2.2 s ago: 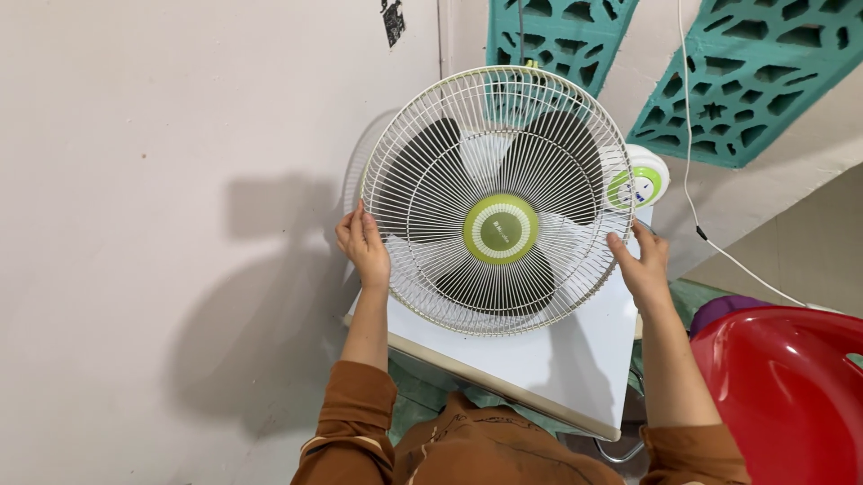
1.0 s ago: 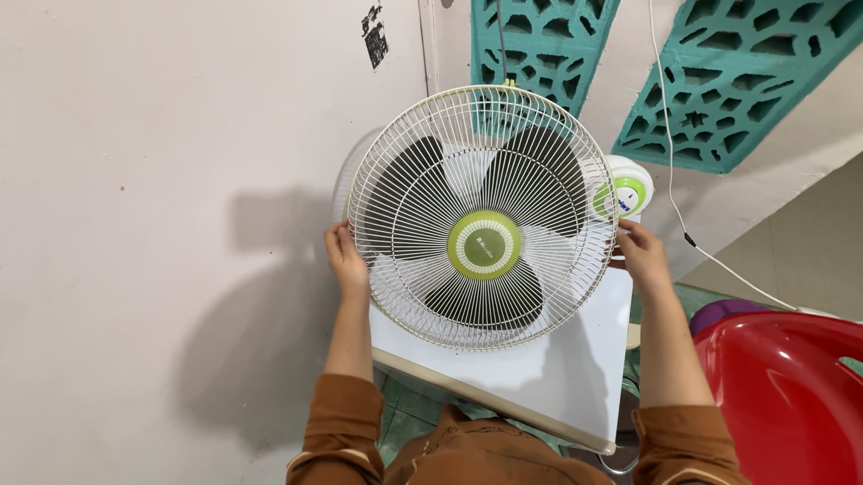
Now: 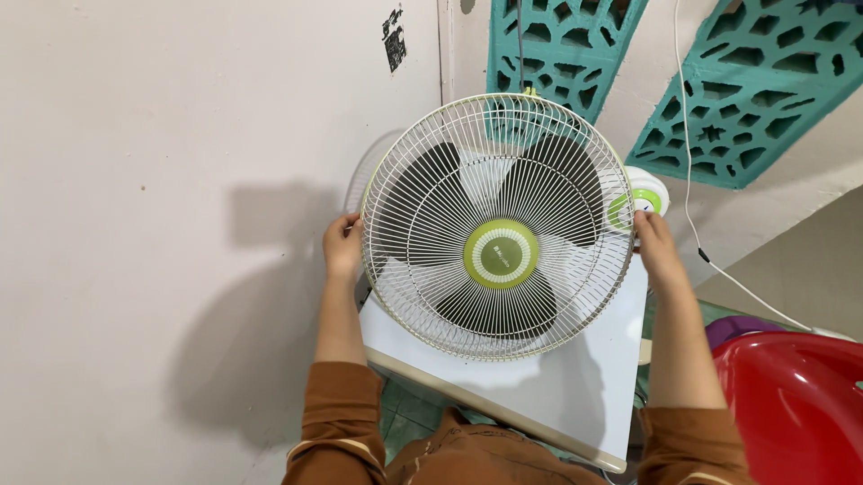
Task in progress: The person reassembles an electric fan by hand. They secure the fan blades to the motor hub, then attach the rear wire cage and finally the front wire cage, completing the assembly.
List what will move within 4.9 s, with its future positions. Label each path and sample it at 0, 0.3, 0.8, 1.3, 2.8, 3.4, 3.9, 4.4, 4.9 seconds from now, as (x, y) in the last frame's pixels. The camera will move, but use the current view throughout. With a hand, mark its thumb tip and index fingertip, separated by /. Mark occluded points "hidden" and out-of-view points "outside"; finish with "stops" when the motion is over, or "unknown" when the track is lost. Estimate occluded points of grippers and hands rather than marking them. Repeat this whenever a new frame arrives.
left hand: (360, 222)/(363, 217) (368, 188)/(372, 183) (384, 164)/(387, 169) (387, 165)/(391, 156) (470, 97)/(463, 111) (482, 96)/(471, 107) (515, 93)/(506, 99) stops
right hand: (641, 212)/(629, 216) (633, 167)/(624, 172) (626, 155)/(626, 164) (626, 153)/(622, 160) (584, 106)/(588, 119) (568, 98)/(584, 114) (554, 87)/(558, 103) (541, 84)/(547, 106) (543, 82)/(547, 102)

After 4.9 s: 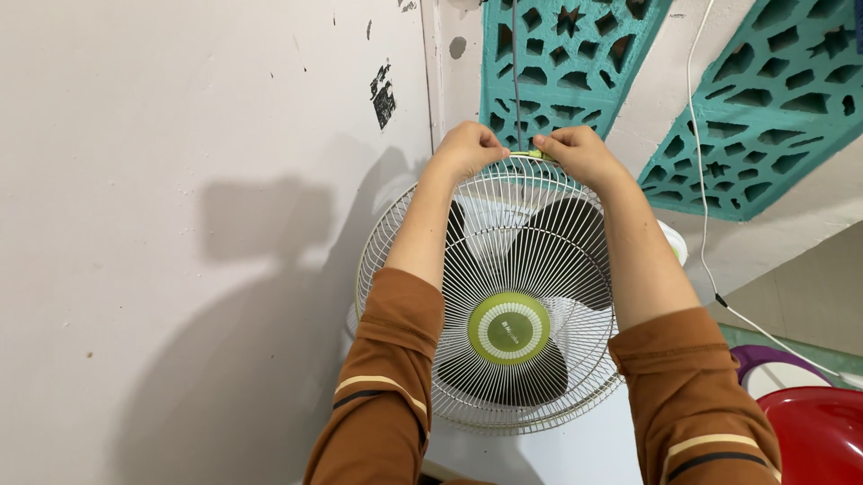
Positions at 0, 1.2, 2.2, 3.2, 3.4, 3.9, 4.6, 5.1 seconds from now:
white and green electric fan with wire cage: (507, 310) (509, 306) (511, 299) (516, 293) (518, 291) (521, 289) (515, 285) (507, 279)
left hand: (508, 154)/(495, 156) (467, 154)/(461, 159) (428, 161)/(437, 164) (379, 222)/(383, 217) (367, 253)/(374, 242) (373, 252)/(375, 243) (369, 293)/(370, 284) (381, 347)/(379, 331)
right hand: (535, 140)/(540, 158) (624, 228)/(626, 211) (627, 222)/(628, 204) (629, 210)/(628, 194) (631, 207)/(630, 191) (627, 201)/(627, 190) (620, 200)/(620, 190) (635, 221)/(626, 212)

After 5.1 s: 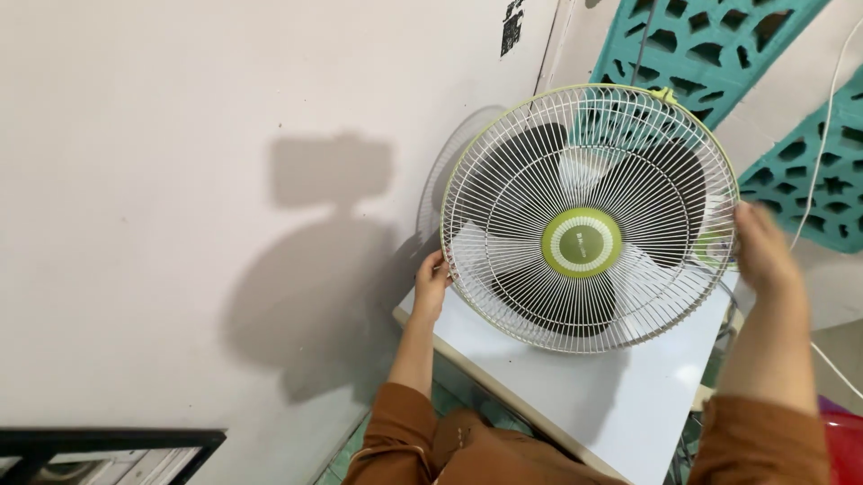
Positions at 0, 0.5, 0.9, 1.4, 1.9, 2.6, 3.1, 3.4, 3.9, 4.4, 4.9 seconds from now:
white and green electric fan with wire cage: (585, 230) (580, 227) (572, 226) (575, 217) (565, 228) (580, 229) (569, 228) (575, 230) (581, 252) (583, 239) (581, 238)
left hand: (446, 262)/(447, 249) (464, 277)/(452, 256) (472, 279)/(444, 260) (471, 256)/(446, 242) (459, 257)/(440, 247) (508, 234)/(480, 206) (467, 183)/(447, 174) (471, 202)/(452, 184) (463, 198)/(456, 206) (456, 188)/(446, 196) (477, 236)/(451, 202)
right hand: (741, 203)/(731, 196) (694, 270)/(717, 238) (694, 271)/(711, 247) (700, 271)/(707, 258) (688, 275)/(704, 256) (682, 243)/(726, 225) (716, 240)/(721, 237) (718, 241)/(720, 238) (733, 232)/(733, 252) (738, 232)/(746, 245) (689, 289)/(728, 255)

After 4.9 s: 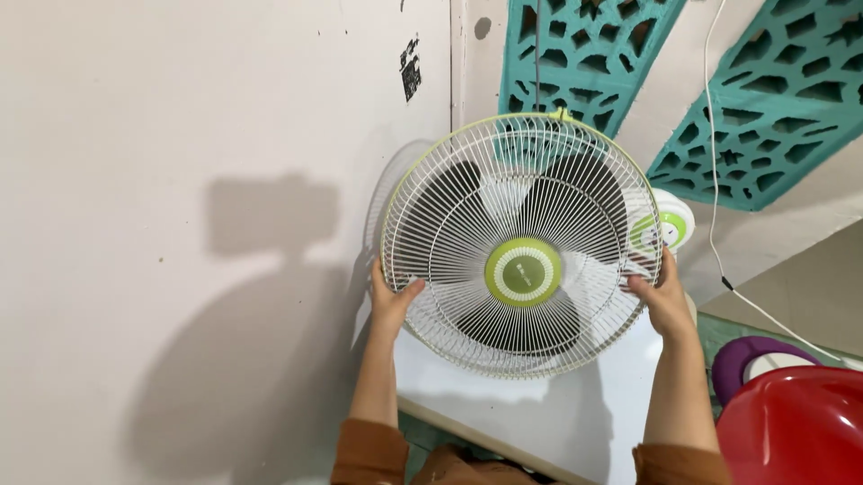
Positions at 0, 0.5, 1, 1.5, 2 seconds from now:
white and green electric fan with wire cage: (522, 259) (522, 262) (514, 259) (526, 307) (526, 307)
left hand: (422, 280)/(390, 251) (429, 309)/(395, 282) (414, 327)/(394, 305) (533, 384)/(561, 359) (530, 411)/(512, 357)
right hand: (631, 283)/(656, 242) (621, 302)/(644, 272) (635, 313)/(642, 298) (548, 480)/(527, 423) outside/(571, 441)

